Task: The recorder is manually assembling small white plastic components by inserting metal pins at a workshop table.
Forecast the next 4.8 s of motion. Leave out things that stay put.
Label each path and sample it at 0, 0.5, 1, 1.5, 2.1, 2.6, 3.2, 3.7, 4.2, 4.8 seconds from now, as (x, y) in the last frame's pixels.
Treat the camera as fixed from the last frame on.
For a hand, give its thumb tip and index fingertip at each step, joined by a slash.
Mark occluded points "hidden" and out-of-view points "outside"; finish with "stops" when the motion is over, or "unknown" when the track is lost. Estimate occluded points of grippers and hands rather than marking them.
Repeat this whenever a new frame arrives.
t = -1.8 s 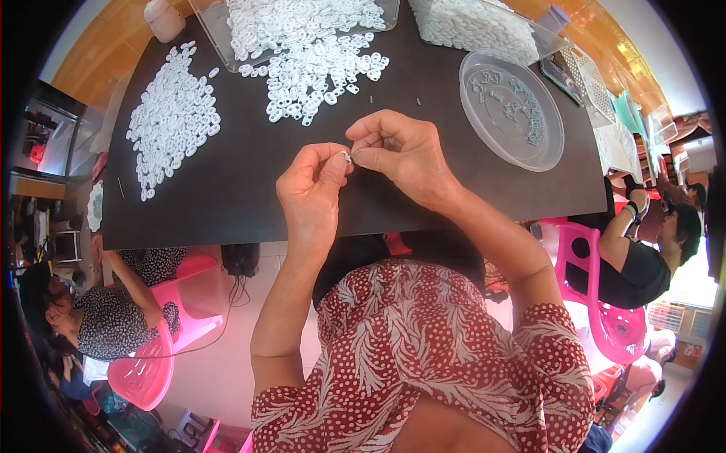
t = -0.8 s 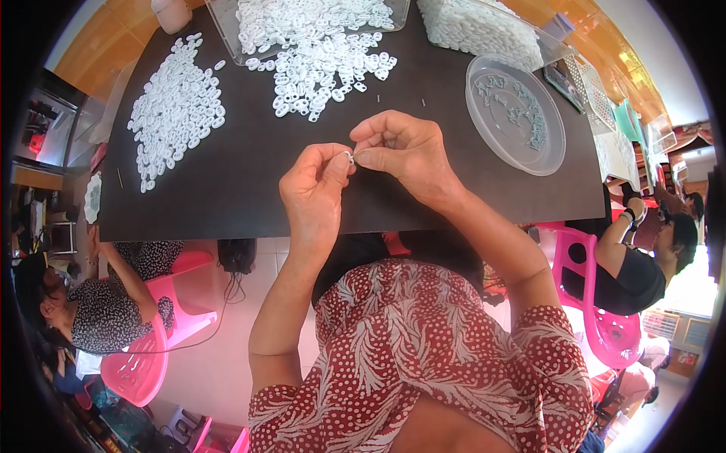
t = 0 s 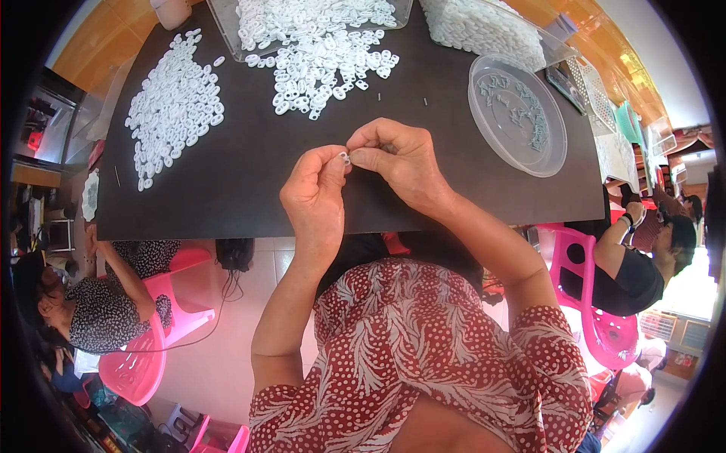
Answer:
small white plastic insert: (344, 159) (342, 159) (328, 154) (326, 156) (327, 155) (324, 154) (347, 164) (349, 168) stops
small metal spring pin: (348, 157) (341, 153) (335, 149) (333, 151) (334, 151) (331, 149) (351, 157) (353, 162) hidden hidden
white two-hole plastic shell: hidden hidden hidden hidden (321, 112) (329, 117) (357, 145) (355, 151) (349, 157) (347, 162)
left hand: (341, 156)/(345, 152) (342, 160)/(339, 157) (320, 152)/(325, 145) (320, 155)/(325, 149) (321, 154)/(326, 148) (319, 153)/(322, 146) (347, 165)/(343, 151) (349, 169)/(340, 151) (346, 168)/(336, 149) (343, 168)/(337, 150)
right hand: (356, 155)/(356, 147) (353, 161)/(356, 161) (346, 104)/(339, 98) (333, 106)/(324, 99) (332, 113)/(330, 108) (337, 119)/(334, 111) (366, 144)/(361, 138) (366, 151)/(361, 143) (360, 157)/(353, 150) (355, 168)/(355, 162)

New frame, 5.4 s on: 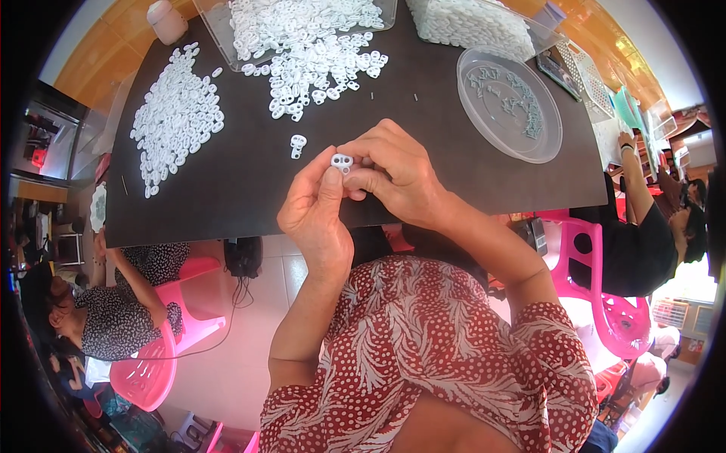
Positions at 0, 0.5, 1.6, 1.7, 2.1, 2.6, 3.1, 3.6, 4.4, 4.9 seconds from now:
small white plastic insert: (344, 170) (343, 175) (345, 189) (349, 189) (360, 191) (366, 191) hidden hidden hidden hidden
white two-hole plastic shell: (341, 161) (342, 165) (343, 180) (347, 180) (359, 181) (366, 183) (359, 184) (407, 107) hidden hidden
left hand: (331, 168)/(332, 149) (329, 176)/(330, 155) (329, 190)/(332, 172) (332, 189)/(334, 170) (343, 192)/(344, 169) (350, 197)/(353, 176) (349, 195)/(353, 178) (306, 158)/(299, 145) (296, 152)/(286, 150) (298, 151)/(287, 148)
right hand: (352, 173)/(349, 157) (353, 175)/(351, 156) (346, 194)/(353, 166) (348, 194)/(355, 166) (355, 193)/(369, 169) (360, 192)/(373, 173) (356, 188)/(367, 173) (417, 109)/(421, 104) (445, 34)/(443, 28) (416, 98)/(420, 98)

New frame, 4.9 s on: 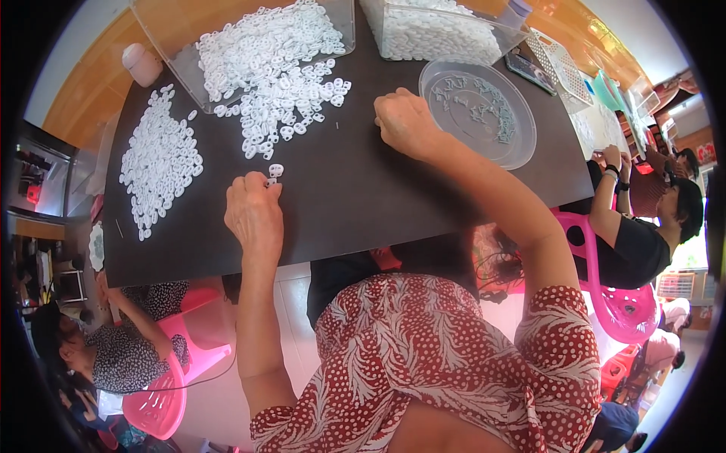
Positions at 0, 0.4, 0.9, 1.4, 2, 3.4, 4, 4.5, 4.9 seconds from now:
small white plastic insert: (272, 180) (275, 181) (272, 186) (295, 199) (318, 196) (316, 204) (318, 204) (294, 202) (295, 204)
small metal spring pin: hidden hidden hidden (340, 179) (327, 199) (320, 206) (307, 203) (297, 201) (297, 203)
left hand: (275, 187)/(264, 186) (273, 190)/(265, 182) (273, 190)/(262, 186) (289, 203)/(285, 200) (315, 196)/(317, 193) (313, 204)/(313, 203) (316, 206)/(316, 206) (289, 203)/(289, 201) (290, 204)/(290, 202)
right hand: (384, 120)/(388, 119) (384, 124)/(391, 125) (363, 157)/(371, 155) (349, 180)/(350, 175) (336, 196)/(335, 186) (330, 205)/(329, 198) (328, 205)/(331, 202) (312, 162)/(310, 159) (306, 123)/(301, 122)

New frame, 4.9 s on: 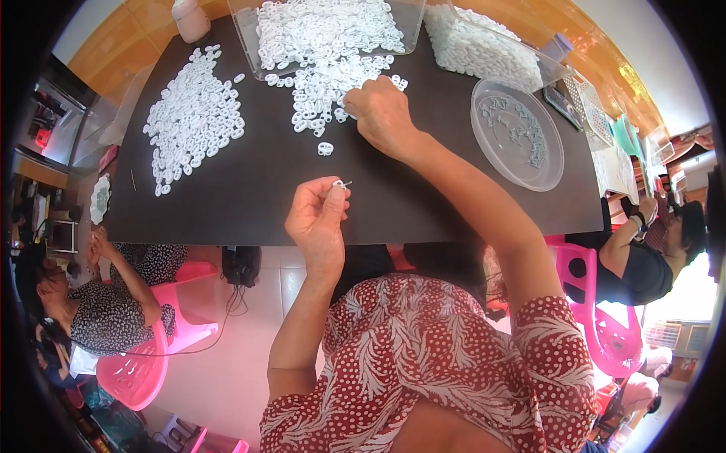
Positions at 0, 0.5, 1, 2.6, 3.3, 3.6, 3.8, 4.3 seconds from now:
small white plastic insert: (339, 186) (342, 188) hidden (366, 188) (368, 189) (369, 190) (371, 191) (376, 193)
small metal spring pin: (347, 183) (351, 187) hidden (372, 181) hidden hidden hidden hidden
white two-hole plastic shell: (353, 113) (354, 113) (358, 111) (381, 173) (374, 180) stops
right hand: (359, 110)/(354, 108) (360, 108)/(362, 104) (363, 112)/(366, 108) (390, 172)/(382, 164) (384, 180)/(377, 173) (385, 182)/(376, 174) (386, 183)/(377, 175) (387, 190)/(383, 180)

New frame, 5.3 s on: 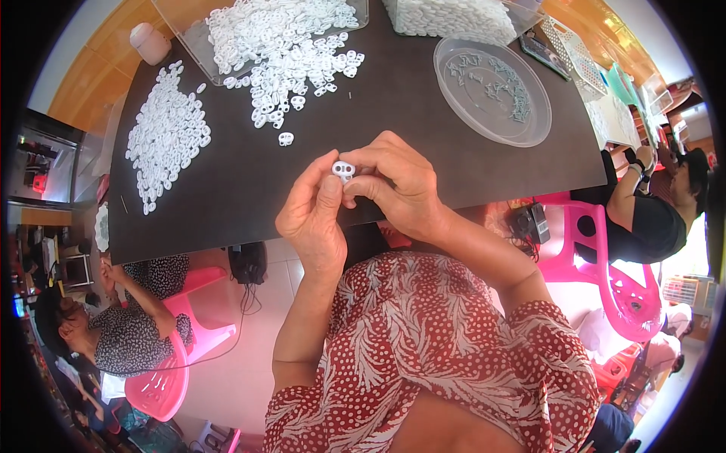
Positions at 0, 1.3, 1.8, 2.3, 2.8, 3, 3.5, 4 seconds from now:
small white plastic insert: (345, 178) (339, 195) hidden hidden hidden hidden hidden hidden
white two-hole plastic shell: (344, 169) (338, 188) (334, 181) (345, 150) hidden hidden hidden hidden
left hand: (332, 175)/(333, 159) (321, 200)/(327, 183) (321, 193)/(330, 180) (337, 169)/(339, 151) (315, 134)/(314, 123) (308, 113)/(307, 104) (319, 101)/(326, 98) (318, 102)/(320, 99)
right hand: (353, 184)/(349, 162) (337, 197)/(341, 175) (335, 182)/(341, 175) (357, 146)/(360, 143) outside (379, 54)/(381, 51) (352, 99)/(354, 96) (356, 108)/(361, 106)

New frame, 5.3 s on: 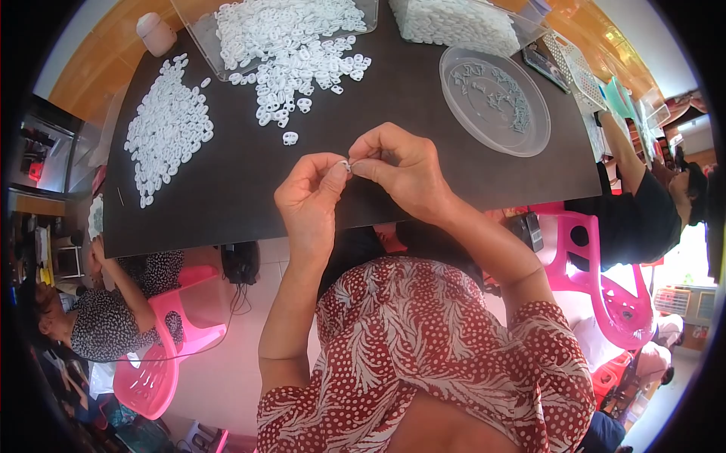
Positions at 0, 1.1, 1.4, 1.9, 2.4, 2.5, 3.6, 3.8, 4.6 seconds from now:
small metal spring pin: (351, 166) (340, 169) (339, 166) (338, 161) (338, 165) (339, 167) (340, 166) (338, 165) (337, 158)
small white plastic insert: (345, 165) (336, 170) (334, 171) (330, 163) (331, 168) (332, 170) (333, 169) (332, 168) (330, 162)
white two-hole plastic shell: hidden hidden (354, 74) (357, 74) (355, 90) (355, 90) (350, 97) (342, 103) (342, 103)
white two-hole plastic shell: hidden hidden hidden hidden hidden hidden (355, 88) (351, 89) (351, 142)
left hand: (342, 164)/(345, 162) (336, 170)/(336, 168) (333, 172)/(333, 172) (327, 164)/(327, 162) (327, 169)/(327, 165) (327, 169)/(327, 165) (329, 170)/(329, 166) (328, 169)/(328, 165) (325, 161)/(324, 153)
right hand: (357, 165)/(359, 157) (351, 171)/(355, 168) (346, 170)/(346, 167) (375, 84)/(365, 77) (372, 77)/(361, 72) (367, 72)/(356, 66) (367, 88)/(364, 86) (366, 91)/(365, 89) (358, 134)/(351, 128)

